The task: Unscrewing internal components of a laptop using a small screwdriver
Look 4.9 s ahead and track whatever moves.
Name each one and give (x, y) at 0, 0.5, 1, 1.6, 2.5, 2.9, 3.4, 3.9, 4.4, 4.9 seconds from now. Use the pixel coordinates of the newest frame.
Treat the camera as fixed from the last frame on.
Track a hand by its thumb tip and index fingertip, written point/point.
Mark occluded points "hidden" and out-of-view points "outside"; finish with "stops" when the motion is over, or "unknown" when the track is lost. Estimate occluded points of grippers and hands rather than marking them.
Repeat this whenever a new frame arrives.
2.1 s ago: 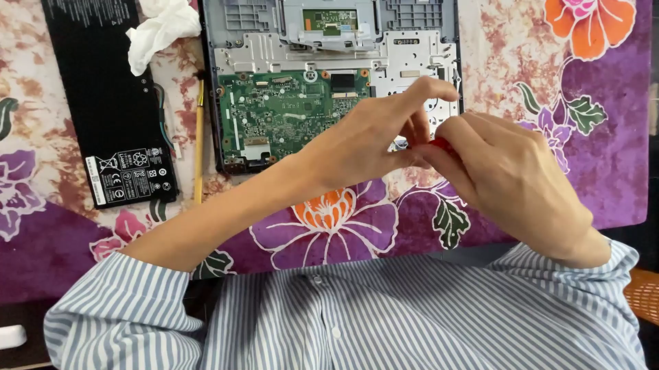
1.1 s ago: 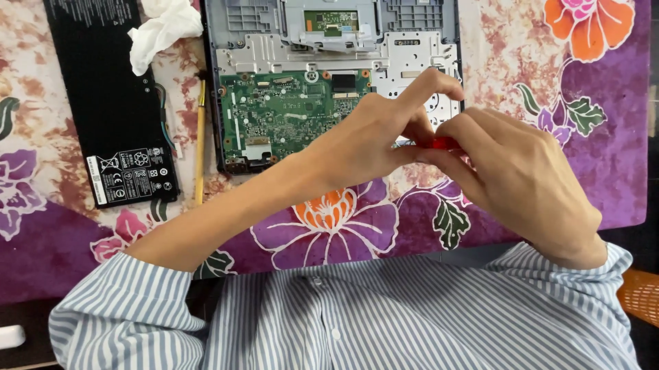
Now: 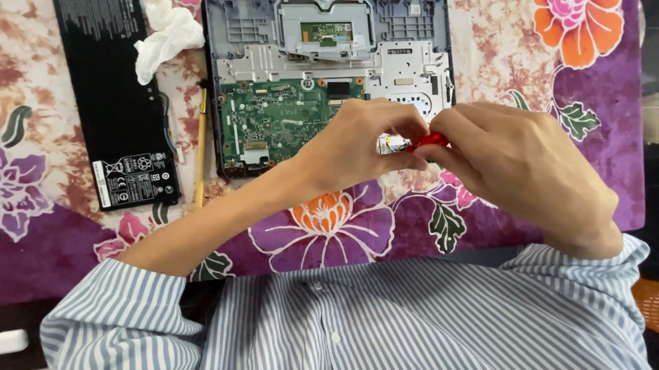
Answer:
left hand: (430, 168)/(424, 144) (431, 164)/(424, 147) (431, 159)/(429, 116) (434, 164)/(437, 118) (426, 160)/(426, 144) (423, 162)/(429, 152) (431, 173)/(432, 149) (424, 162)/(420, 152) (427, 159)/(423, 151) (429, 168)/(429, 146)
right hand: (428, 150)/(458, 145) (428, 155)/(454, 145) (426, 159)/(416, 131) (417, 160)/(446, 151) (445, 156)/(436, 134) (457, 154)/(441, 145) (425, 166)/(447, 148) (421, 163)/(460, 156) (451, 154)/(433, 136) (436, 162)/(446, 143)

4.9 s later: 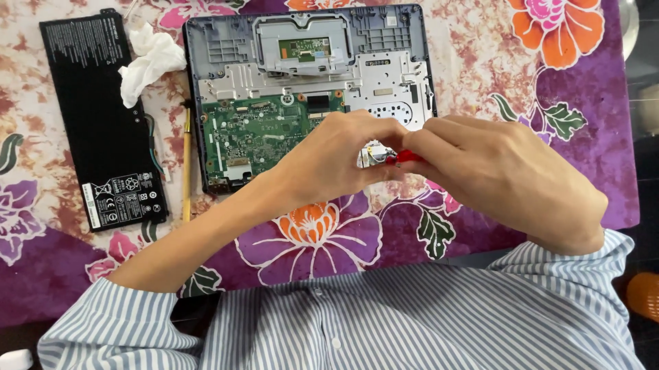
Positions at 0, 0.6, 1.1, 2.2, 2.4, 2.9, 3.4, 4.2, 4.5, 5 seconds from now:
left hand: (406, 176)/(405, 155) (399, 169)/(391, 159) (398, 172)/(410, 160) (400, 168)/(393, 154) (394, 162)/(403, 150) (401, 175)/(404, 157) (412, 172)/(434, 115) (405, 171)/(436, 112) (412, 175)/(440, 115) (405, 161)/(437, 113)
right hand: (410, 170)/(419, 151) (404, 176)/(398, 147) (437, 166)/(404, 147) (432, 163)/(421, 157) (448, 153)/(392, 154) (412, 170)/(418, 153) (391, 170)/(419, 150) (390, 177)/(405, 149) (398, 172)/(428, 163) (423, 151)/(405, 150)

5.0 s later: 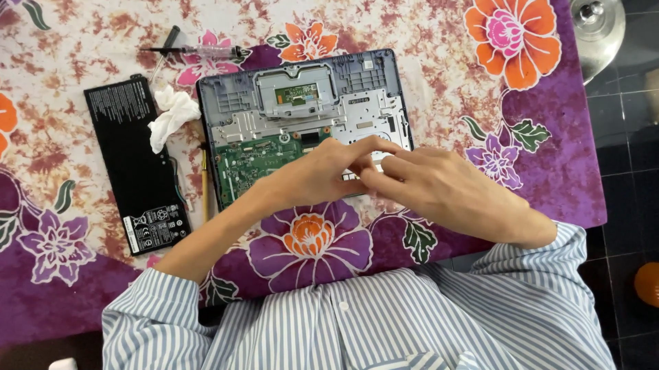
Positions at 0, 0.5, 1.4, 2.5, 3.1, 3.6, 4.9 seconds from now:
red-handled screwdriver: (374, 186) (373, 186) hidden hidden (413, 138) (417, 139) (410, 138)
left hand: (380, 188)/(401, 151) (384, 196)/(403, 154) (378, 192)/(396, 153) (377, 190)/(397, 160) (354, 140)/(370, 134) (373, 156)/(377, 139) (368, 146)/(374, 144)
right hand: (393, 180)/(377, 182) (379, 194)/(394, 190) (396, 180)/(372, 184) (389, 185)/(389, 186) (426, 137)/(434, 124) (433, 131)/(441, 125) (412, 134)/(428, 131)

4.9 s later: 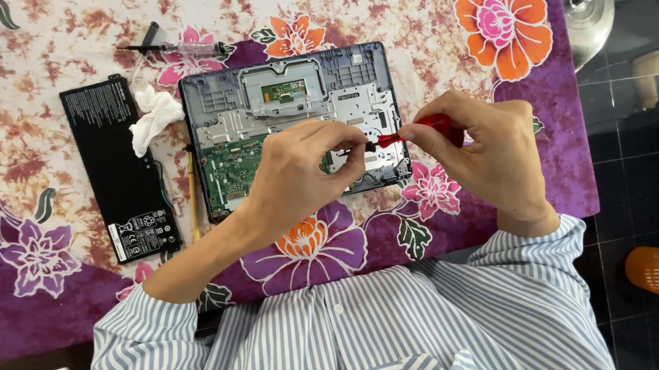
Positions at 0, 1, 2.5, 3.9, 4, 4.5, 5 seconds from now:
red-handled screwdriver: (398, 137) (404, 138) (398, 122) (392, 131) (391, 135) (398, 143) (401, 126)
left hand: (355, 146)/(361, 144) (357, 157)/(363, 149) (347, 130)/(352, 134) (341, 124)/(346, 122) (344, 126)/(348, 126) (325, 107)/(337, 105) (331, 103)/(342, 106)
right hand: (400, 132)/(417, 129) (418, 125)/(427, 122) (409, 107)/(422, 113) (397, 143)/(412, 130) (392, 150)/(410, 132) (408, 167)/(424, 148) (409, 148)/(429, 129)

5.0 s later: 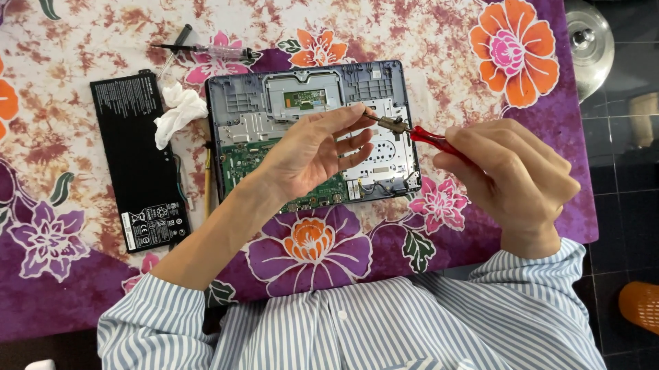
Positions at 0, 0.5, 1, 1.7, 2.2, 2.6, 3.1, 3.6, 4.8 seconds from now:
red-handled screwdriver: (426, 137) (430, 130) (423, 138) (440, 161) (438, 164) (436, 166) (437, 166) (439, 163) (446, 156)
left hand: (359, 111)/(369, 115) (361, 108)/(368, 112) (361, 110)/(368, 116) (401, 198)/(412, 180) (399, 200)/(409, 184) (400, 201)/(410, 184) (400, 198)/(410, 183) (395, 200)/(410, 182) (448, 171)/(456, 122)
right hand: (435, 156)/(455, 140) (438, 148)/(461, 135) (437, 159)/(443, 151) (447, 170)/(451, 162) (454, 169)/(443, 166) (464, 168)/(448, 169) (462, 169)/(446, 170) (438, 171)/(466, 177) (470, 165)/(453, 148)

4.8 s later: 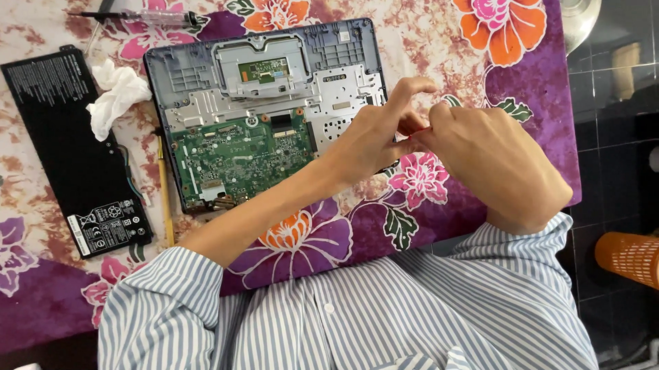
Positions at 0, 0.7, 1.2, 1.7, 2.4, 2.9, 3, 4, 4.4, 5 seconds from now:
red-handled screwdriver: (422, 133) (425, 133) (423, 137) (424, 129) (430, 131) (429, 133) (424, 137) (429, 135) (424, 136) (436, 132)
left hand: (426, 149)/(432, 94) (429, 145)/(445, 75) (431, 146)/(447, 69) (436, 150)/(444, 70) (434, 150)/(440, 84) (430, 151)/(437, 88) (429, 154)/(441, 88) (428, 155)/(440, 90) (427, 154)/(440, 90) (429, 151)/(442, 97)
right hand: (449, 140)/(430, 123) (472, 154)/(427, 132) (460, 145)/(436, 138) (432, 141)/(445, 131) (428, 147)/(445, 136) (416, 150)/(454, 140) (456, 147)/(439, 141) (424, 153)/(441, 125) (476, 147)/(438, 136) (420, 139)/(465, 140)

